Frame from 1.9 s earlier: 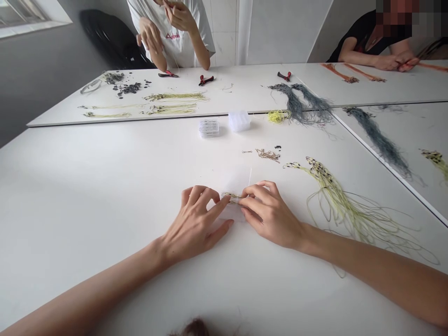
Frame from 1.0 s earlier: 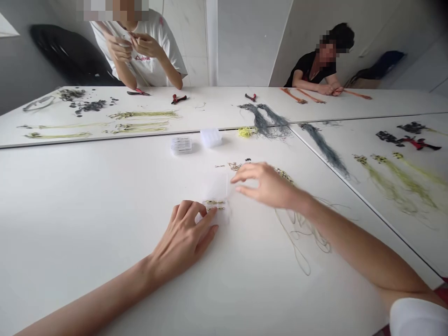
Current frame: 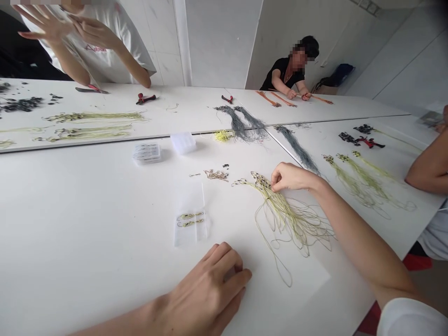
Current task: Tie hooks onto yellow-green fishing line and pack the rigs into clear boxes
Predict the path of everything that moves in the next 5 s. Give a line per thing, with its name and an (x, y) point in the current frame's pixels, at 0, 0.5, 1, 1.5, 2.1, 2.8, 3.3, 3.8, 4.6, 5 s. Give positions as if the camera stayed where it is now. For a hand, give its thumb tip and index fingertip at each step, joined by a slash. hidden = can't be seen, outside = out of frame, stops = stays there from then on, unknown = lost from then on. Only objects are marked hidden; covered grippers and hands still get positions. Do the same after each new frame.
right hand: (275, 191)/(275, 191) (279, 188)/(278, 189) (273, 201)/(271, 201) (272, 197)/(268, 196) (274, 193)/(269, 196) (275, 189)/(271, 189) (276, 188)/(269, 186) (279, 189)/(271, 186) (279, 189)/(272, 191) (280, 193)/(276, 195)

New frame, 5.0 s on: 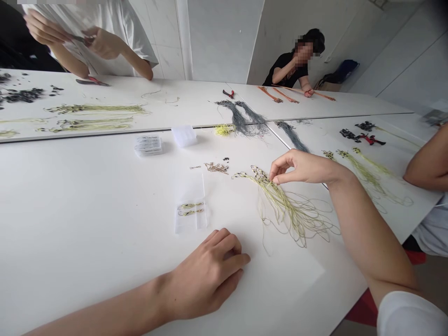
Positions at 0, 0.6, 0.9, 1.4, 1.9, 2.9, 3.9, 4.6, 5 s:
yellow-green fishing line rig with hook: hidden (261, 217) (261, 217) (260, 216) (260, 215) (255, 205) (240, 227) (237, 226) (235, 226)
left hand: (236, 269)/(251, 270) (237, 268)/(252, 269) (236, 268)/(252, 268) (237, 268)/(252, 269) (237, 268)/(251, 268) (223, 222)/(229, 215) (222, 227)/(225, 230) (222, 231)/(229, 230) (220, 227)/(224, 231)
right hand: (277, 183)/(273, 185) (271, 189)/(270, 190) (267, 188)/(268, 190) (266, 190)/(264, 190) (266, 186)/(258, 188) (258, 200)/(248, 177) (237, 231)/(225, 209) (238, 226)/(225, 207) (237, 229)/(233, 234)

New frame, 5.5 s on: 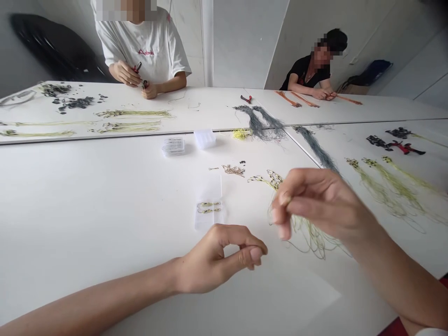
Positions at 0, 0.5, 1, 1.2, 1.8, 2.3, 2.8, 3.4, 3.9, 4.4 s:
yellow-green fishing line rig with hook: (277, 209) (393, 175) (297, 186) (267, 210) (223, 226) (225, 201) (226, 202) (226, 202) (227, 207) (225, 214)
small metal swivel clip: (214, 168) hidden hidden hidden hidden (207, 194) (215, 204) (217, 203) (225, 212) hidden
left hand: (261, 254)/(265, 262) (217, 165)/(215, 170) (215, 164)/(211, 170) (214, 165)/(212, 170) (212, 155)/(213, 159) (208, 189)/(212, 194) (213, 198)/(216, 204) (213, 201)/(217, 204) (214, 223)/(229, 219) (217, 215)/(222, 218)
right hand: (294, 207)/(291, 206) (424, 167)/(415, 169) (306, 185)/(304, 182) (272, 212)/(269, 210) (228, 242)/(226, 244) (226, 212)/(225, 215) (227, 212)/(227, 216) (227, 213)/(228, 217) (229, 209)/(226, 209) (224, 221)/(225, 220)

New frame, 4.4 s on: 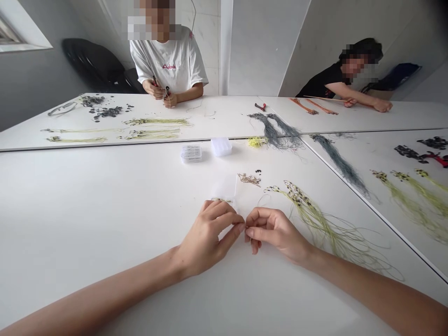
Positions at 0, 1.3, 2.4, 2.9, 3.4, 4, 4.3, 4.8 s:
left hand: (240, 226)/(245, 229) (239, 230)/(246, 234) (235, 220)/(236, 227) (233, 218)/(234, 225) (231, 216)/(233, 223) (232, 217)/(233, 223) (232, 217)/(233, 224) (235, 219)/(233, 228)
right hand: (248, 233)/(248, 232) (248, 234)/(249, 238) (251, 235)/(251, 228) (251, 226)/(253, 227) (252, 225)/(251, 228) (253, 223)/(254, 230) (254, 221)/(255, 229) (257, 218)/(257, 225)

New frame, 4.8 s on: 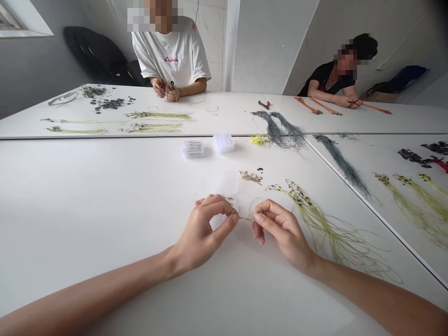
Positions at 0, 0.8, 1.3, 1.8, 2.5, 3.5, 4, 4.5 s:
yellow-green fishing line rig with hook: (251, 217) (248, 219) (249, 220) (249, 215) (246, 220) (248, 227) (246, 220) (248, 227)
left hand: (236, 215)/(235, 225) (236, 218)/(234, 227) (235, 224)/(238, 234) (237, 230)/(241, 240) (240, 224)/(242, 236) (243, 245)/(246, 257) (237, 225)/(239, 237) (243, 238)/(247, 242)
right hand: (259, 215)/(259, 222) (255, 223)/(255, 226) (256, 219)/(256, 225) (256, 217)/(257, 220) (250, 227)/(254, 234) (252, 234)/(254, 238) (254, 229)/(261, 234) (252, 232)/(256, 241)

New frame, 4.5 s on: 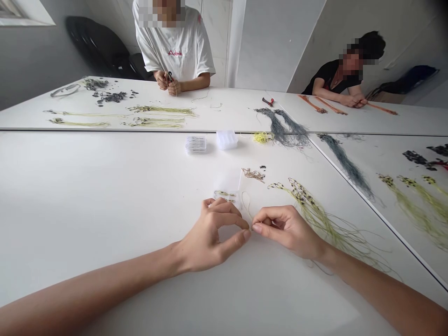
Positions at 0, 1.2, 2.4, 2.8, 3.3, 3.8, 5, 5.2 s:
yellow-green fishing line rig with hook: (251, 223) (249, 223) (251, 227) (251, 236) (250, 236) hidden (252, 219) (253, 219)
left hand: (246, 234)/(250, 238) (242, 222)/(236, 237) (247, 227)/(252, 224) (248, 240)/(258, 238) (244, 240)/(258, 232) (245, 237)/(261, 237) (252, 220)/(255, 234) (253, 220)/(249, 240)
right hand: (256, 228)/(259, 237) (257, 234)/(260, 237) (261, 231)/(259, 236) (255, 243)/(256, 248) (253, 239)/(252, 244) (252, 243)/(249, 250) (262, 227)/(256, 234) (262, 229)/(253, 232)

